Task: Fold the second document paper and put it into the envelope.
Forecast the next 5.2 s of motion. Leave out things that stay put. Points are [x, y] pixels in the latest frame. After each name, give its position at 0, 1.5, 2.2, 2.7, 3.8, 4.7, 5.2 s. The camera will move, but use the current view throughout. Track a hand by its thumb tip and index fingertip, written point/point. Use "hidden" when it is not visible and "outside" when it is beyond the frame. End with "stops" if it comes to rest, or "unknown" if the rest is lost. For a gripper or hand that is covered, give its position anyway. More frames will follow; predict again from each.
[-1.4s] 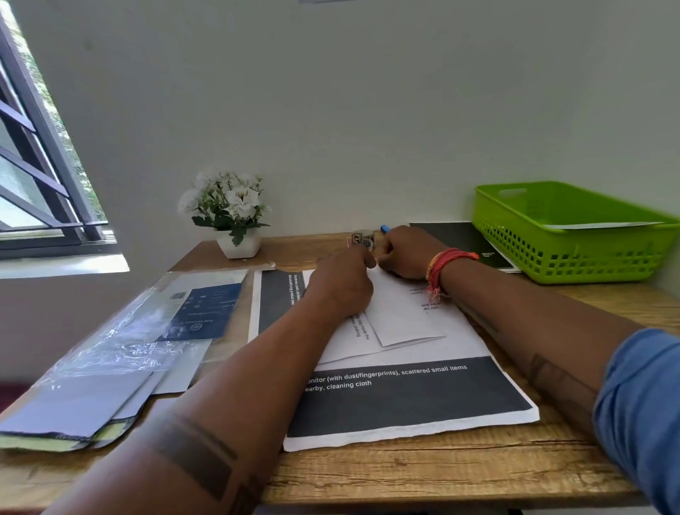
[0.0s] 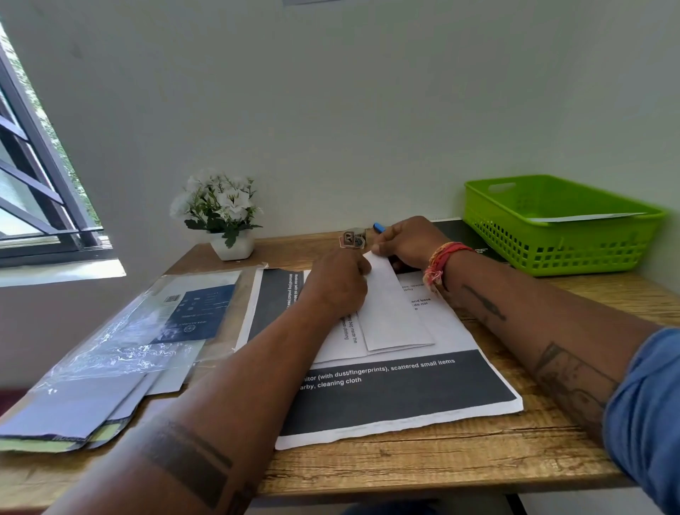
folded white document paper: [377, 310] [392, 294] [360, 306] [343, 301] [340, 302] [352, 298] [353, 298]
left hand: [358, 273]/[368, 262] [412, 311]/[381, 267] [355, 269]/[349, 237] [316, 278]/[324, 253] [327, 276]/[325, 259] [346, 280]/[325, 260] [347, 281]/[325, 260]
right hand: [373, 252]/[376, 249] [392, 265]/[386, 246] [342, 235]/[337, 239] [347, 284]/[336, 271] [348, 299]/[330, 294] [383, 281]/[369, 271] [400, 312]/[383, 278]

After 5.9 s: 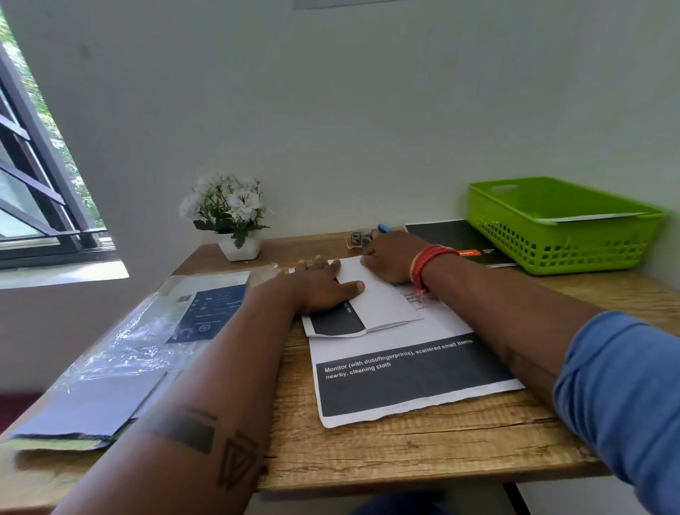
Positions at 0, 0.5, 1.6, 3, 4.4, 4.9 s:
folded white document paper: [367, 301] [385, 299] [359, 296] [351, 313] stops
left hand: [361, 283]/[336, 259] [383, 284]/[352, 258] [345, 286]/[342, 279] [351, 272]/[350, 268] [338, 277]/[338, 283] [335, 280]/[338, 276]
right hand: [364, 255]/[372, 266] [368, 230]/[370, 229] [351, 270]/[345, 259] [350, 287]/[368, 281] [376, 273]/[347, 272] [367, 264]/[342, 261]

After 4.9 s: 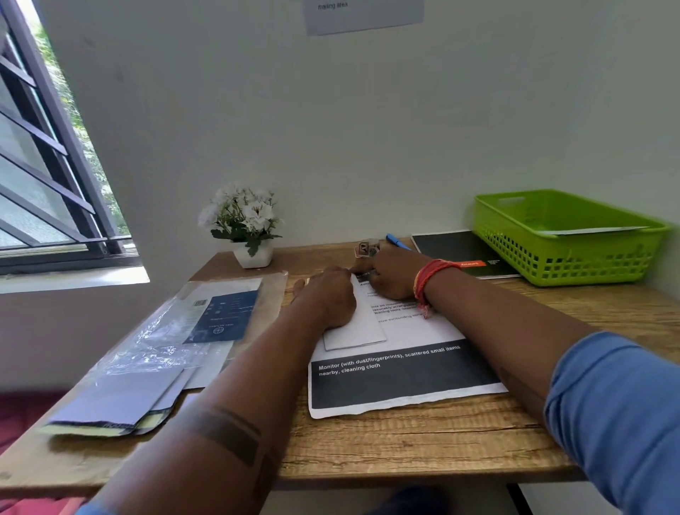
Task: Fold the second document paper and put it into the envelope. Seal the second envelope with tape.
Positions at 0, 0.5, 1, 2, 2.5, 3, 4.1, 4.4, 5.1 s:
folded white document paper: [358, 317] [357, 320] [354, 316] [346, 316] [346, 316] [346, 316] [346, 316] [346, 316] [362, 284]
white envelope with yellow flap lining: [133, 380] [133, 380] [133, 380] [107, 386] [53, 343] [8, 200] [257, 314] [264, 311] [274, 315]
left hand: [342, 288]/[346, 284] [345, 290]/[345, 290] [348, 274]/[346, 279] [36, 424]/[79, 400] [29, 373]/outside outside [355, 295]/[349, 265] [355, 287]/[356, 272] [382, 309]/[372, 281]
right hand: [373, 273]/[349, 270] [365, 304]/[361, 264] [375, 314]/[369, 280] [85, 435]/[96, 433] [19, 350]/[9, 336] outside [360, 265]/[370, 280] [361, 266]/[362, 269] [380, 242]/[377, 237]

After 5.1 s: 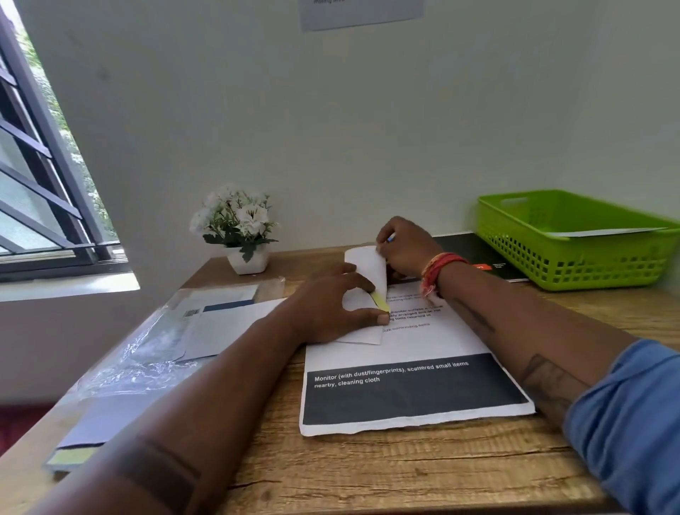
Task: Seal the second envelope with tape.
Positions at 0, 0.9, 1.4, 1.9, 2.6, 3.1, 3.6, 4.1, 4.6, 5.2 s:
folded white document paper: [364, 292] [423, 250] [427, 235] [417, 255] [408, 256] [385, 276] [389, 277] [385, 288] hidden hidden
white envelope with yellow flap lining: [271, 324] [280, 320] [280, 321] [281, 320] [281, 319] [279, 319] [279, 321] [281, 319] [285, 319] [290, 320]
left hand: [386, 318]/[374, 288] [390, 304]/[384, 279] [397, 306]/[384, 274] [396, 304]/[372, 287] [397, 308]/[371, 286] [395, 306]/[370, 285] [393, 306]/[375, 287] [393, 307]/[370, 282] [405, 310]/[378, 280] [376, 289]/[372, 287]
right hand: [381, 245]/[378, 241] [427, 230]/[425, 224] [443, 224]/[434, 208] [420, 240]/[420, 228] [408, 243]/[416, 228] [383, 280]/[380, 278] [397, 270]/[394, 267] [383, 278]/[389, 287] [394, 270]/[393, 279] [392, 278]/[399, 288]

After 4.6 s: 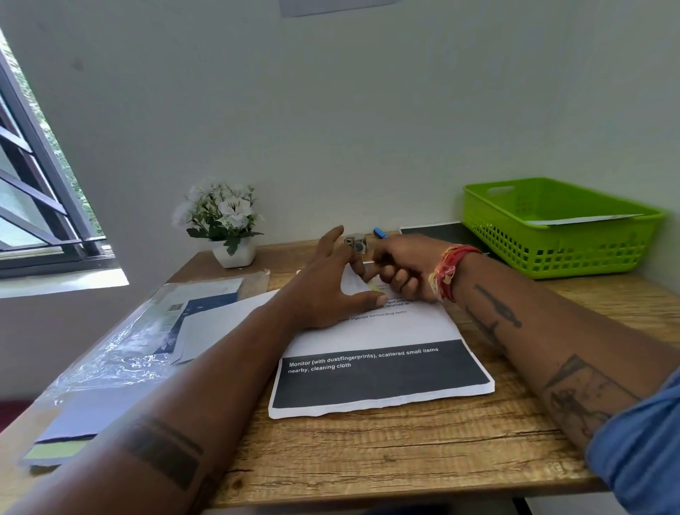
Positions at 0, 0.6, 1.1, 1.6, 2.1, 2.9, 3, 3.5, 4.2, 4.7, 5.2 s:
white envelope with yellow flap lining: [266, 311] [272, 312] [273, 314] [273, 313] [276, 313] [276, 316] [275, 319] [280, 292] [295, 178] [301, 320] [291, 328]
left hand: [384, 300]/[359, 271] [358, 280]/[355, 279] [356, 277]/[370, 272] [346, 277]/[360, 275] [358, 273]/[362, 271] [372, 274]/[356, 271] [369, 271]/[355, 273] [360, 232]/[350, 227] [292, 170]/[299, 175] [259, 292]/[254, 293] [238, 317]/[244, 300]
right hand: [376, 261]/[375, 270] [374, 269]/[382, 279] [376, 266]/[381, 276] [366, 270]/[380, 274] [368, 290]/[389, 284] [374, 297]/[389, 292] [373, 297]/[389, 292] [373, 251]/[383, 258] [363, 224]/[335, 154] [312, 328]/[305, 305] [323, 311]/[316, 294]

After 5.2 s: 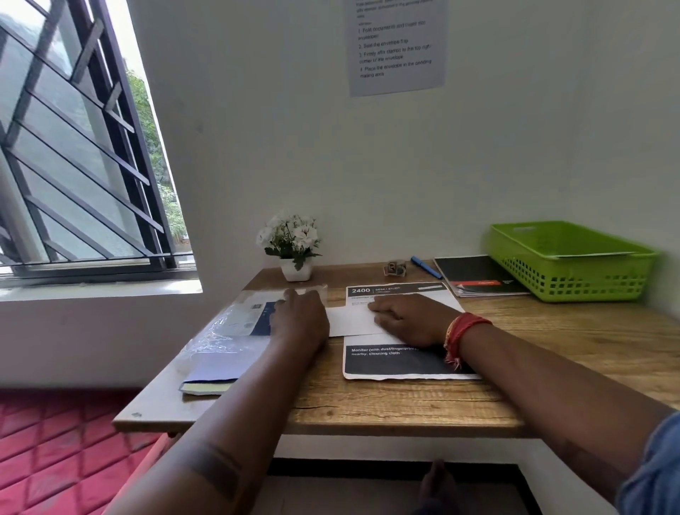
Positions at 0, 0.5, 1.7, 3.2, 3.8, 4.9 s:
white envelope with yellow flap lining: [356, 321] [378, 323] [387, 310] stops
small clear tape roll: [394, 270] [394, 270] [398, 267] [391, 269] [403, 265] [417, 261]
left hand: [309, 315]/[312, 304] [368, 317]/[359, 299] [386, 270]/[389, 255] [380, 258]/[380, 256] [398, 261]/[398, 248] [422, 253]/[412, 266]
right hand: [377, 313]/[370, 302] [385, 318]/[384, 296] [406, 273]/[400, 258] [404, 265]/[397, 265] [409, 258]/[404, 252] [415, 257]/[418, 249]

